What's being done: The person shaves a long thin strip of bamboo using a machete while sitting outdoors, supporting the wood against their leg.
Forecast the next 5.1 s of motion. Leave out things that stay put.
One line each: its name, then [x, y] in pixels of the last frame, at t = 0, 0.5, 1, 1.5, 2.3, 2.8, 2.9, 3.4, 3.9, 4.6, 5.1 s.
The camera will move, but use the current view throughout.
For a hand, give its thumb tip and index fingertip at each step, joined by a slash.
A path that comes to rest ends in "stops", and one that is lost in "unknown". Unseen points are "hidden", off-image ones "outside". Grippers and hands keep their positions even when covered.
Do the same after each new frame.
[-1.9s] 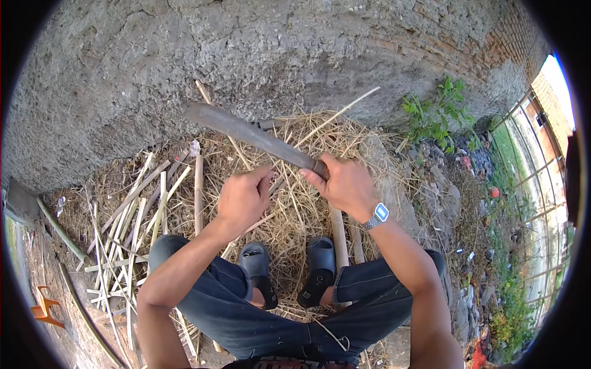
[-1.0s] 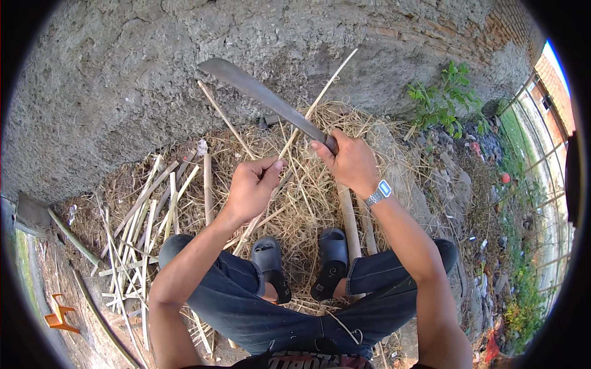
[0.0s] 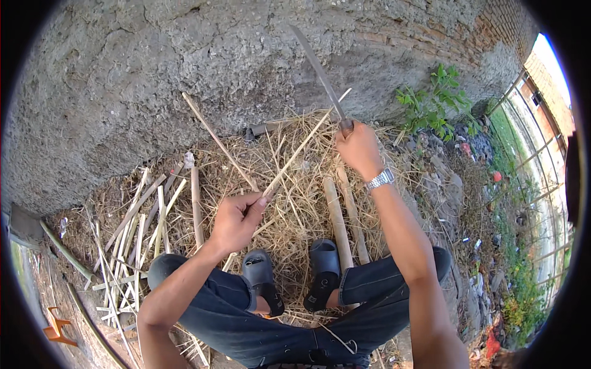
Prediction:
machete with wooden handle: [330, 90] [367, 96] [448, 168] [501, 181] [438, 245] [294, 284] [287, 285] [281, 270] [290, 262] [329, 199] [361, 177]
long thin bamboo strip: [301, 148] [311, 139] [375, 156] [330, 245] [347, 279] [306, 248] [305, 251] [296, 245] [304, 254] [314, 264] [300, 263]
left hand: [264, 198]/[267, 205] [268, 207]/[278, 213] [302, 251]/[312, 253] [275, 336]/[287, 340] [309, 345]/[318, 355] [279, 312]/[286, 320] [278, 309]/[285, 318] [281, 298]/[288, 308] unknown
right hand: [340, 135]/[346, 135] [364, 134]/[370, 133] [439, 248]/[442, 252] [464, 258]/[457, 255] [426, 281]/[412, 285] [327, 319]/[341, 305] [316, 308]/[332, 296] [309, 285]/[329, 271] [319, 285]/[338, 274] [345, 228]/[361, 229] [368, 212]/[378, 221]

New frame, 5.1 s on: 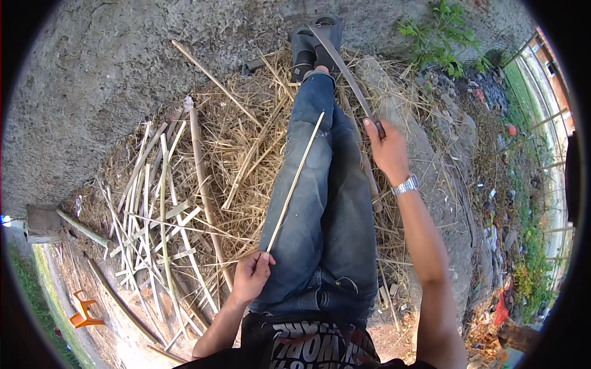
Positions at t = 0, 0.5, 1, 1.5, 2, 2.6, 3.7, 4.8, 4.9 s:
machete with wooden handle: [354, 85] [278, 195] [279, 193] [303, 119] [283, 145] [282, 173] [317, 106] [320, 105] [322, 96]
long thin bamboo strip: [295, 181] [311, 171] [307, 161] [318, 152] [307, 134] [310, 146] [304, 154] [307, 160] [308, 158]
left hand: [267, 249]/[273, 260] [275, 233]/[273, 246] [275, 231]/[280, 242] [283, 220]/[286, 218] [280, 205]/[285, 205] [282, 216]/[287, 217] [277, 226]/[281, 223] [272, 227]/[279, 232] [274, 225]/[281, 231]
right hand: [364, 121]/[378, 135] [312, 208]/[332, 195] [315, 203]/[334, 190] [326, 155]/[347, 153] [310, 175]/[330, 168] [314, 186]/[336, 176] [335, 141]/[355, 142] [339, 135]/[355, 138] [340, 123]/[356, 130]

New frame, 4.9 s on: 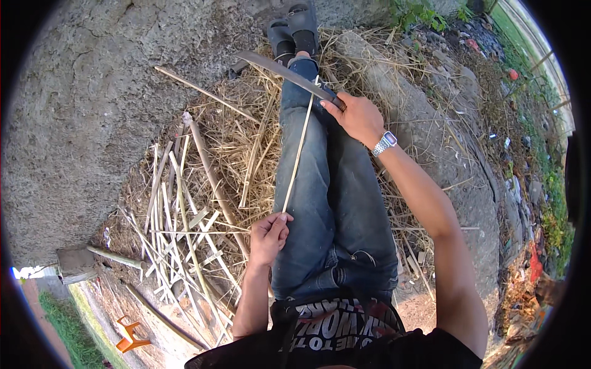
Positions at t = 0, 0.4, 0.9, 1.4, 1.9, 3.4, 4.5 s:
machete with wooden handle: [300, 81] [339, 46] [325, 82] [287, 124] [311, 102] [278, 141] [316, 71]
long thin bamboo strip: [301, 143] [304, 159] [309, 116] [300, 153] [279, 167] [301, 127] [296, 152]
left hand: [282, 212]/[291, 217] [282, 232]/[289, 237] [316, 196]/[327, 199] [258, 142]/[257, 131] [241, 171]/[242, 167] [287, 199]/[295, 201] [274, 228]/[282, 230]
right hand: [324, 102]/[342, 105] [346, 72]/[362, 81] [314, 148]/[327, 139] [317, 184]/[322, 168] [325, 173]/[333, 150] [314, 162]/[328, 152] [337, 100]/[353, 104]

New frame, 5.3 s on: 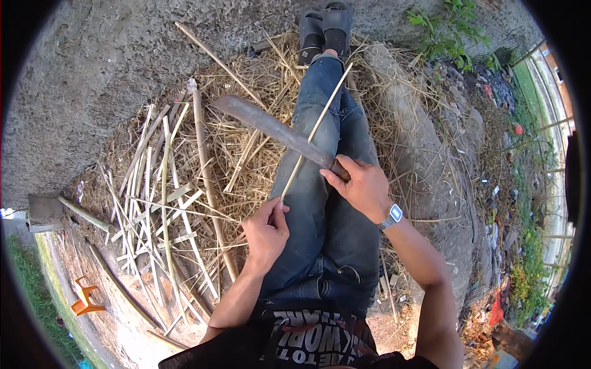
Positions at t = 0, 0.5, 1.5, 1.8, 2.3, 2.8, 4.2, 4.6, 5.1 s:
machete with wooden handle: [294, 141] [289, 142] [340, 95] [295, 141] [305, 114] [348, 80] [334, 123] [327, 133] [348, 123]
long thin bamboo strip: [314, 131] [314, 131] [310, 144] [317, 136] [305, 143] [314, 136] [330, 126] [330, 123] [333, 114]
left hand: [277, 205]/[278, 199] [274, 205]/[274, 197] [270, 217]/[277, 218] [277, 207]/[285, 210] [268, 215]/[276, 217] [278, 204]/[285, 207] [284, 181]/[288, 187] [284, 180]/[288, 187] [293, 182]/[301, 190]
right hand: [324, 174]/[340, 159] [325, 160]/[342, 148] [358, 133]/[369, 140] [330, 165]/[344, 152] [336, 142]/[351, 131] [377, 124]/[373, 138] [355, 155]/[348, 171] [347, 164]/[341, 181] [352, 180]/[348, 183]

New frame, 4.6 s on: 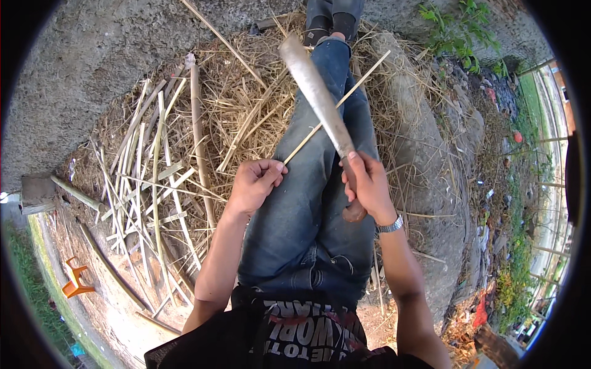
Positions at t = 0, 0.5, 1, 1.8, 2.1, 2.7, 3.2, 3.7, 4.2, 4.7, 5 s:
machete with wooden handle: [331, 118] [355, 109] [356, 115] [288, 138] [292, 149] [381, 93] [461, 109] [514, 134] [488, 169] [494, 134] [426, 134]
long thin bamboo strip: [334, 109] [339, 99] [258, 105] [325, 126] [320, 125] [316, 148] [387, 163] [416, 136] [379, 130] [363, 152] [312, 108]
left hand: [282, 164]/[285, 171] [292, 166]/[299, 176] [333, 200]/[336, 192] [283, 175]/[290, 172] [286, 177]/[292, 176] [273, 200]/[279, 198] [318, 196]/[321, 189] [296, 125]/[286, 120] [246, 116]/[237, 109] [290, 183]/[293, 174] [271, 178]/[276, 171]
right hand: [349, 153]/[340, 169] [355, 169]/[349, 172] [333, 184]/[349, 172] [335, 179]/[345, 164] [333, 179]/[338, 161] [381, 137]/[390, 125] [422, 141]/[427, 129] [477, 146]/[480, 139] [467, 171]/[470, 156] [466, 149]/[462, 136] [418, 183]/[405, 154]

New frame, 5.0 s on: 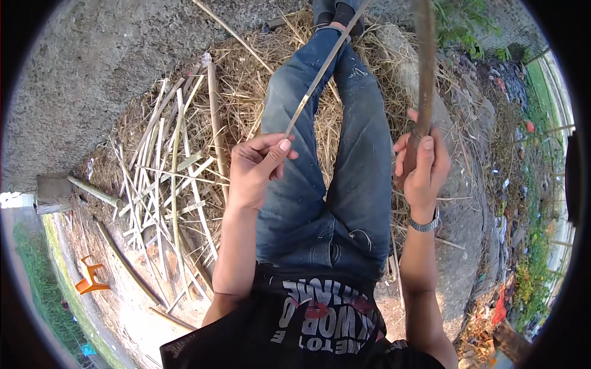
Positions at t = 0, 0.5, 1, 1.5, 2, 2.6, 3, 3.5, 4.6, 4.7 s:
machete with wooden handle: [426, 88] [286, 119] [299, 69] [290, 87] [369, 16] [301, 107] [349, 52] [312, 89] [405, 51] [402, 54]
long thin bamboo strip: [320, 75] [329, 79] [319, 104] [321, 111] [331, 142] [328, 108] [343, 128] [327, 129] [349, 120] [354, 116]
left hand: [287, 139]/[291, 135] [305, 142]/[313, 148] [304, 149]/[315, 148] [305, 146]/[317, 147] [311, 164]/[323, 166] [314, 145]/[327, 151] [319, 166]/[328, 177] [308, 172]/[308, 180] [328, 166]/[334, 180] [333, 165]/[339, 178]
right hand: [425, 133]/[411, 111] [347, 151]/[336, 125] [353, 114]/[349, 82] [347, 123]/[340, 95] [388, 71]/[391, 51] [351, 146]/[348, 116] [373, 111]/[376, 82] [357, 138]/[354, 111] [392, 95]/[401, 77] [389, 97]/[399, 78]

